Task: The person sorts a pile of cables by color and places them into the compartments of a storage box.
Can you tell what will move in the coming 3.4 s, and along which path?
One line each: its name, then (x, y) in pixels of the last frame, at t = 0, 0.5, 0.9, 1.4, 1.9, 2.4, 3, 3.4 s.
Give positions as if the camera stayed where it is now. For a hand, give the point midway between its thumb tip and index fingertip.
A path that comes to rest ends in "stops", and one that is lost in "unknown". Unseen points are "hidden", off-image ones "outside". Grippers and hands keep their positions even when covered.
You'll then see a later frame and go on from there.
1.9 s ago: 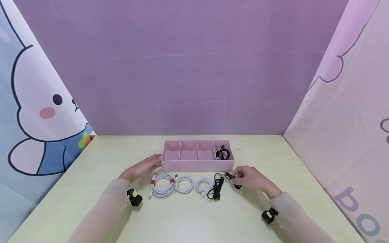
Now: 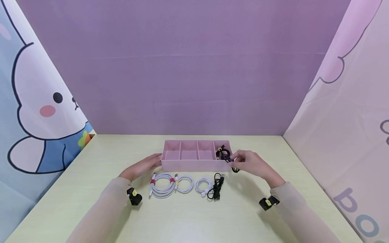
black cable with purple tie: (232, 163) (231, 158) (230, 154) (229, 152) (227, 149) (226, 147) (225, 147) (224, 154)
right hand: (229, 163) (228, 158) (227, 155) (227, 152) (226, 149) (224, 147) stops

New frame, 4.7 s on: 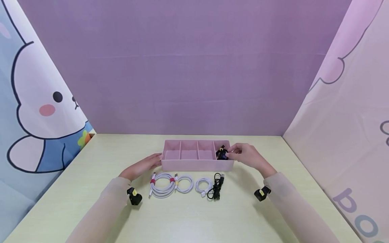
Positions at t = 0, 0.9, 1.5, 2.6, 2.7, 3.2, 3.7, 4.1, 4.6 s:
right hand: (226, 154) (227, 165) (224, 171) (222, 186) (221, 187) (219, 187) (219, 188) (218, 186) (219, 184)

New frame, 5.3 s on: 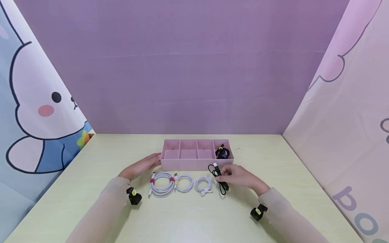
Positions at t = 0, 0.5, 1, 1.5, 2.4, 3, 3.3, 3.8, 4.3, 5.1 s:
black bundled USB cable: (219, 179) (219, 176) (220, 173) (221, 166) (223, 156) (224, 150) (224, 148) (223, 145) stops
right hand: (218, 179) (218, 176) (220, 173) (221, 166) (222, 156) (224, 149) (224, 147) (223, 144) stops

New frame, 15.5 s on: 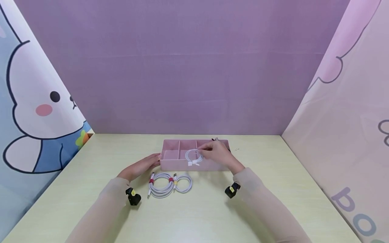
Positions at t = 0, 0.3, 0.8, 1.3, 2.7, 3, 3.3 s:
small white coiled cable with white tie: (194, 157) (192, 155) (191, 152) (189, 151) (189, 156) stops
right hand: (197, 152) (195, 150) (194, 147) stops

